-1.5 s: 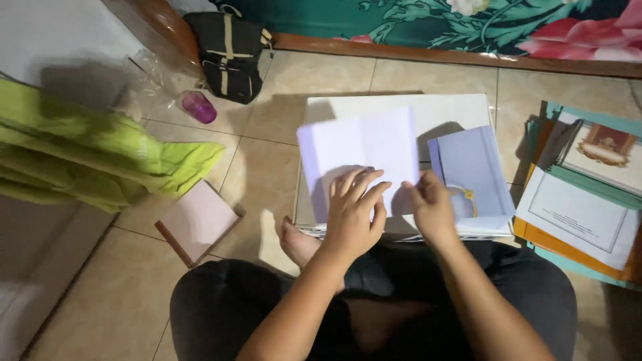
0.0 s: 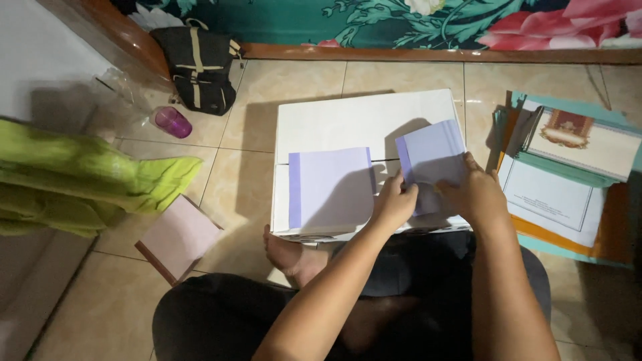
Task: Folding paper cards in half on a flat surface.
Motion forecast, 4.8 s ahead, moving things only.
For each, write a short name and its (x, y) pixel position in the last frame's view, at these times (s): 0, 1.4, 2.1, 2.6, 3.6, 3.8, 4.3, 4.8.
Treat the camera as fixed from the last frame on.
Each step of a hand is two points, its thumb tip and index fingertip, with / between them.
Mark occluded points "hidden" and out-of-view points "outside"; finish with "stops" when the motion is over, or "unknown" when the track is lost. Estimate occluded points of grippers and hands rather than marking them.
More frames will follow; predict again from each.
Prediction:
lavender folded paper card: (433, 160) (436, 155) (354, 161) (320, 186) (337, 187) stops
left hand: (417, 186)/(402, 171) (411, 182)/(404, 167) (342, 175)/(340, 172) (289, 189)/(286, 175) (350, 185)/(343, 164) (350, 187)/(350, 172) (416, 181)/(400, 166) (410, 174)/(385, 156)
right hand: (440, 185)/(467, 158) (441, 185)/(468, 159) (357, 204)/(379, 174) (368, 211)/(376, 179) (368, 212)/(372, 196) (445, 174)/(457, 146) (442, 184)/(463, 155) (442, 184)/(465, 156)

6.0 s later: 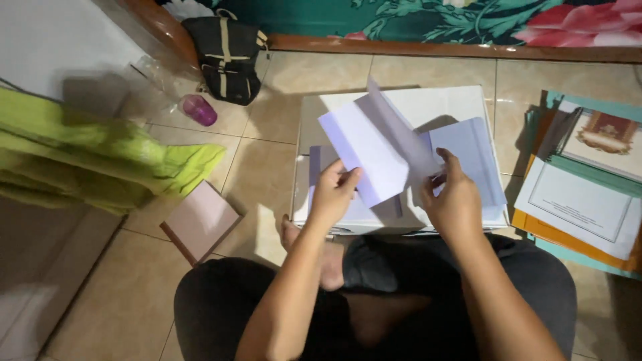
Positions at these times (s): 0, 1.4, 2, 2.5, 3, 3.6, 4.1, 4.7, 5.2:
lavender folded paper card: (379, 145) (337, 191) (337, 191) (337, 191) (337, 191) (337, 191) (337, 191) (337, 191) hidden
lavender folded paper card: (467, 160) (467, 160) (467, 160) (467, 160) (467, 160) (448, 167) (453, 158) (365, 186) (342, 187)
left hand: (361, 173)/(358, 164) (359, 199)/(358, 178) (361, 198)/(368, 179) (366, 210)/(371, 189) (371, 207)/(374, 192) (430, 194)/(431, 187) (439, 185)/(424, 182) (333, 186)/(328, 181) (333, 194)/(338, 172)
right hand: (429, 185)/(440, 151) (376, 211)/(378, 194) (374, 203)/(381, 183) (383, 211)/(388, 188) (407, 203)/(417, 185) (453, 196)/(483, 173) (454, 199)/(485, 175) (401, 200)/(417, 180) (379, 211)/(379, 201)

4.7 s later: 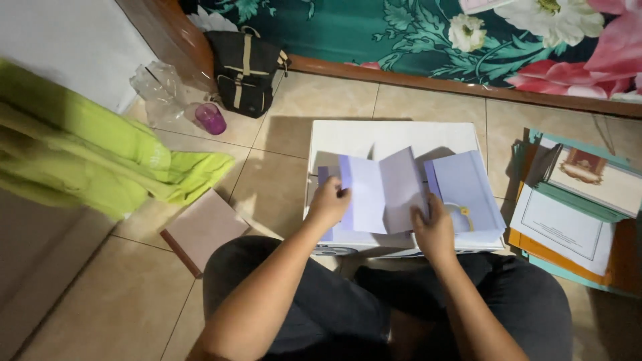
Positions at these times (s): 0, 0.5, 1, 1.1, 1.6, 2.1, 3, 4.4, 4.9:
lavender folded paper card: (383, 193) (356, 194) (356, 194) (356, 194) (356, 194) (356, 194) (356, 194) hidden hidden
lavender folded paper card: (463, 193) (463, 193) (463, 193) (463, 193) (463, 193) (463, 193) (388, 181) (326, 189) (326, 189)
left hand: (351, 192)/(343, 188) (350, 199)/(354, 180) (366, 198)/(362, 177) (359, 191)/(355, 171) (353, 221)/(340, 195) (370, 217)/(373, 203) (373, 187)/(334, 180) (369, 212)/(369, 190) (369, 211)/(369, 189)
right hand: (412, 208)/(426, 191) (389, 218)/(389, 209) (380, 222)/(390, 207) (380, 223)/(390, 207) (386, 228)/(391, 212) (427, 211)/(470, 179) (430, 198)/(434, 196) (438, 201)/(463, 175) (440, 203)/(461, 195)

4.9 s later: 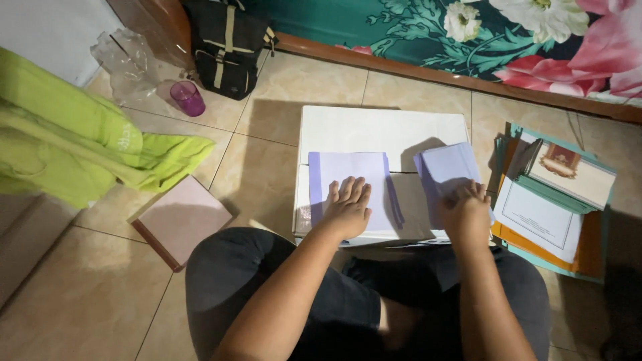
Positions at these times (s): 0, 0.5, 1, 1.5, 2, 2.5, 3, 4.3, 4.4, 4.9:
lavender folded paper card: (450, 174) (411, 181) (358, 192) (353, 193) (353, 193) (353, 193) (353, 193) hidden hidden hidden
lavender folded paper card: hidden hidden (453, 184) (453, 184) (453, 184) (453, 184) (452, 186) (351, 192) stops
left hand: (369, 208)/(367, 186) (378, 172)/(361, 168) (323, 179)/(314, 166) (354, 184)/(354, 165) (357, 188)/(354, 167) (358, 188)/(356, 168) (358, 191)/(357, 171) (364, 202)/(367, 182) (358, 185)/(356, 164) (362, 185)/(357, 166)
right hand: (436, 200)/(455, 193) (468, 193)/(460, 194) (389, 204)/(393, 195) (375, 217)/(388, 199) (378, 220)/(387, 197) (432, 208)/(474, 184) (474, 199)/(472, 199) (380, 217)/(388, 193) (380, 218)/(387, 194) (429, 205)/(466, 181)

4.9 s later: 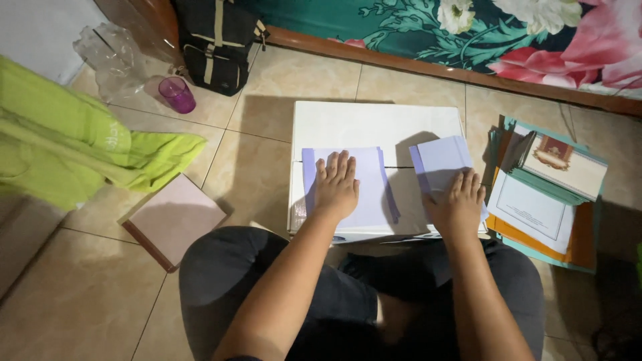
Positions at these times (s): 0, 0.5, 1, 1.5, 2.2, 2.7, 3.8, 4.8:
lavender folded paper card: (444, 170) (447, 172) (371, 174) (342, 186) (342, 186) (342, 186) hidden hidden
lavender folded paper card: hidden hidden (448, 175) (448, 175) (448, 175) (448, 175) (344, 188) (346, 184)
left hand: (356, 179)/(352, 160) (356, 181)/(352, 161) (343, 167)/(318, 149) (357, 183)/(355, 161) (350, 188)/(336, 165) (351, 188)/(337, 166) (353, 192)/(354, 172) (364, 192)/(355, 170)
right hand: (424, 198)/(460, 173) (457, 188)/(456, 181) (418, 181)/(422, 172) (378, 199)/(379, 191) (378, 206)/(378, 190) (427, 193)/(458, 172) (379, 205)/(379, 197) (424, 195)/(458, 171)

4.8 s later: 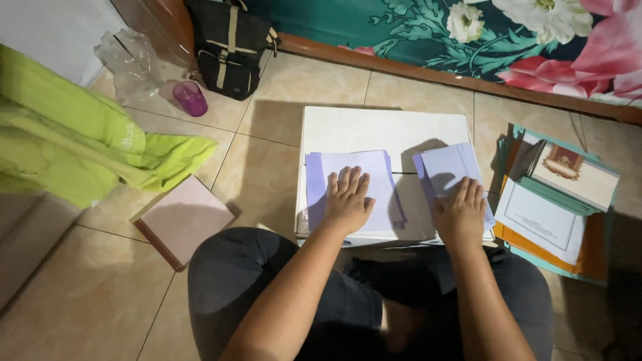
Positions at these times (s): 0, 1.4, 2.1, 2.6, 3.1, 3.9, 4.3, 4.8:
lavender folded paper card: (451, 178) (361, 192) (353, 189) (353, 189) (353, 189) hidden hidden hidden
lavender folded paper card: hidden (456, 184) (456, 184) (456, 184) (457, 183) (364, 186) (356, 191) (350, 189)
left hand: (374, 198)/(365, 176) (369, 199)/(367, 181) (376, 203)/(374, 183) (374, 200)/(368, 178) (373, 200)/(367, 178) (330, 168)/(319, 157) (320, 175)/(317, 151) (375, 205)/(365, 182)
right hand: (433, 203)/(468, 180) (398, 200)/(403, 185) (380, 221)/(384, 198) (431, 207)/(474, 184) (478, 200)/(476, 192) (406, 203)/(410, 186) (390, 208)/(391, 202) (379, 220)/(386, 201)

